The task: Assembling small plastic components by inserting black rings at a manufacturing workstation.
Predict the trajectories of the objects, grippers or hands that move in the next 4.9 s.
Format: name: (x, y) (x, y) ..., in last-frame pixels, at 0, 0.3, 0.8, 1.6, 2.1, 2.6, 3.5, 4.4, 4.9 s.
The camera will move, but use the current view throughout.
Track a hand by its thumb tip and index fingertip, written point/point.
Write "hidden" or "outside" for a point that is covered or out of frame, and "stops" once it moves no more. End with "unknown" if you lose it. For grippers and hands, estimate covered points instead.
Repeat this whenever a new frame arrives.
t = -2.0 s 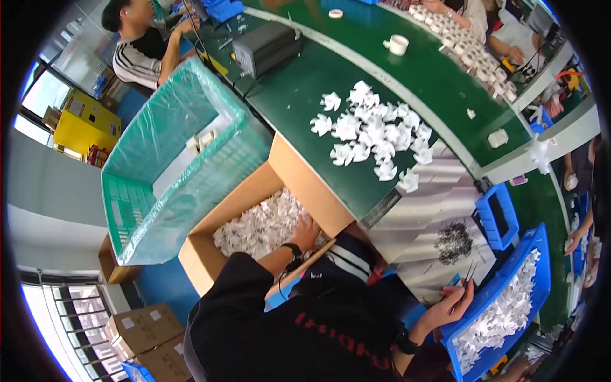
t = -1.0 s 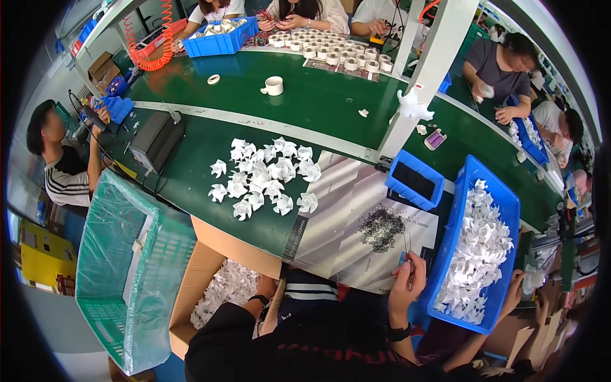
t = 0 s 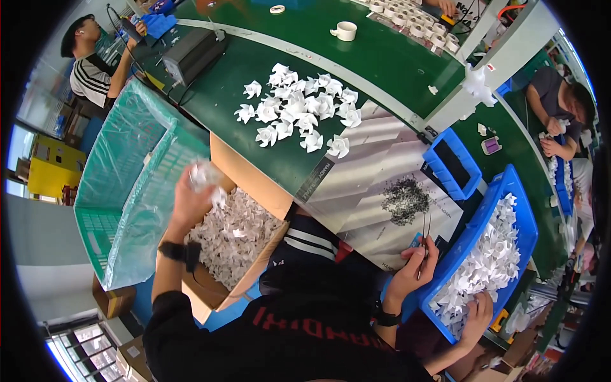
handful of white plastic flowers: (204, 179) (275, 93) (295, 77) hidden hidden hidden hidden hidden hidden
left hand: (216, 186)/(205, 164) (277, 112)/(280, 79) (292, 91)/(308, 62) (194, 185)/(185, 172) (204, 239)/(184, 239) (205, 241)/(187, 244) (207, 242)/(196, 233) (211, 242)/(197, 232) (217, 241)/(199, 228)

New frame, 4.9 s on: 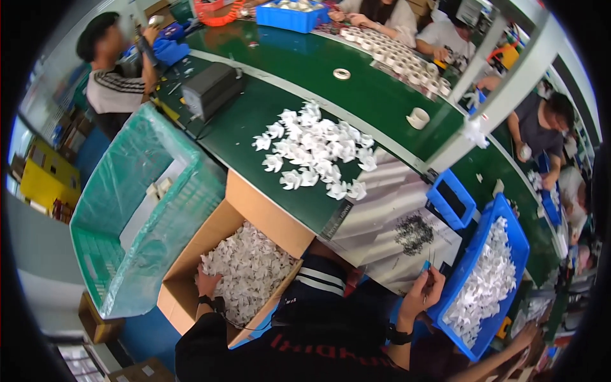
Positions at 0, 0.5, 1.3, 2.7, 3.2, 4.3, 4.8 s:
handful of white plastic flowers: hidden hidden hidden hidden hidden (198, 243) (301, 140)
left hand: (220, 278)/(202, 264) (216, 277)/(198, 263) (334, 180)/(354, 153) (233, 261)/(216, 245) (233, 263)/(218, 247) (205, 248)/(194, 240) (307, 152)/(308, 135)
right hand: (428, 275)/(431, 269) (426, 276)/(431, 271) (425, 279)/(430, 273) (439, 272)/(444, 268) (429, 277)/(433, 271) (425, 279)/(429, 273) (423, 280)/(428, 274)

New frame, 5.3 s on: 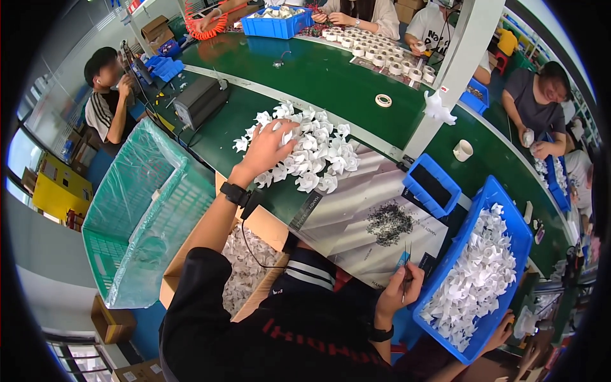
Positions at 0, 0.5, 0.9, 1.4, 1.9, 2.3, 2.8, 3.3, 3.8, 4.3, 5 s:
black tweezers: (407, 268) (407, 267) (404, 270) (408, 240) (373, 169) (370, 167) (365, 163) (361, 159) stops
small bunch of white plastic flowers: hidden (284, 123) (277, 116) (302, 145) (340, 199) (334, 198) (323, 194) (333, 199) (334, 198) (339, 210) (364, 233)
left hand: (292, 143)/(295, 128) (295, 130)/(291, 111) (283, 114)/(283, 104) (301, 143)/(304, 129) (345, 203)/(350, 187) (336, 195)/(344, 187) (319, 188)/(330, 179) (339, 196)/(347, 188) (339, 194)/(349, 187) (343, 207)/(354, 200) (368, 230)/(380, 226)
right hand: (403, 270)/(408, 263) (402, 269)/(407, 262) (403, 267)/(408, 262) (404, 239)/(412, 234) (371, 178)/(379, 163) (370, 177)/(376, 160) (373, 194)/(373, 193) (374, 198)/(376, 195) (373, 200)/(377, 195) (363, 212)/(366, 211) (378, 247)/(382, 246)

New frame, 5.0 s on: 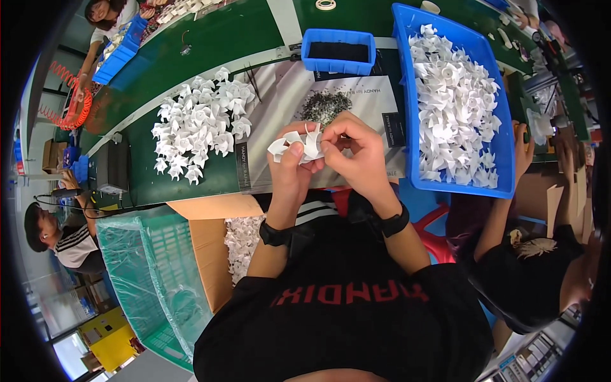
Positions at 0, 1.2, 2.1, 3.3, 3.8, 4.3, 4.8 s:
small bunch of white plastic flowers: (296, 146) (286, 138) (312, 137) (320, 130) (312, 135) (298, 141) (305, 148)
left hand: (294, 141)/(309, 126) (278, 137)/(282, 124) (322, 134)/(318, 131) (329, 128)/(329, 123) (324, 133)/(322, 128) (303, 130)/(305, 126) (293, 134)/(301, 125)
right hand: (323, 147)/(324, 144) (350, 133)/(350, 130) (360, 139)/(364, 136) (362, 138)/(364, 133) (355, 140)/(358, 136) (352, 135)/(354, 131) (358, 142)/(357, 138)

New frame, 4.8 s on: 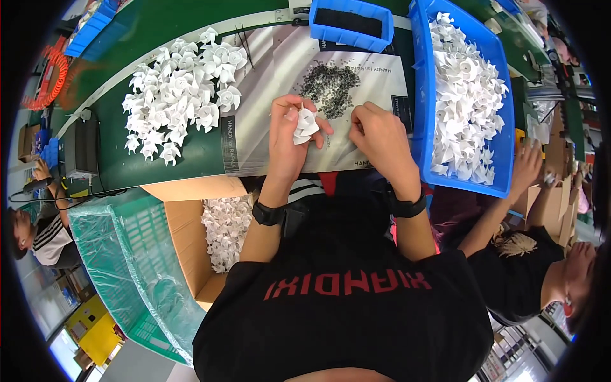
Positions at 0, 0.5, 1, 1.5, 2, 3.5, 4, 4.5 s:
small bunch of white plastic flowers: (305, 125) (312, 131) (311, 129) (314, 129) (321, 127) (334, 118) (327, 116) (329, 115)
left hand: (292, 108)/(301, 99) (303, 114)/(308, 110) (307, 115)/(311, 110) (309, 116)/(312, 109) (323, 120)/(323, 112) (337, 115)/(338, 108) (332, 109)/(335, 105) (336, 112)/(337, 107)
right hand: (360, 122)/(359, 117) (323, 130)/(322, 127) (325, 127)/(325, 125) (328, 131)/(327, 128) (334, 132)/(335, 127) (340, 125)/(342, 120) stops

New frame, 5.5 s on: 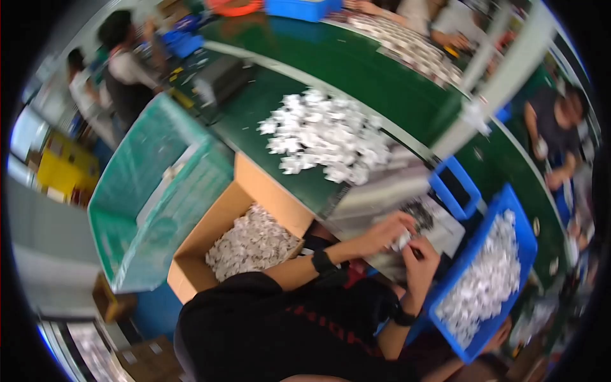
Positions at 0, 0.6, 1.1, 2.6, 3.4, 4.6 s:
small bunch of white plastic flowers: (401, 240) (374, 223) (389, 218) hidden hidden hidden
white plastic flower: hidden hidden hidden (374, 146) (384, 120) (389, 227)
left hand: (402, 227)/(409, 225) (367, 198)/(378, 217) (386, 205)/(399, 209) (374, 148)/(380, 134) (391, 128)/(390, 121) (391, 239)/(398, 214)
right hand: (404, 246)/(406, 244) (419, 248)/(422, 246) (407, 247)/(408, 243) (439, 251)/(439, 244) (421, 242)/(423, 240) (407, 244)/(414, 245)

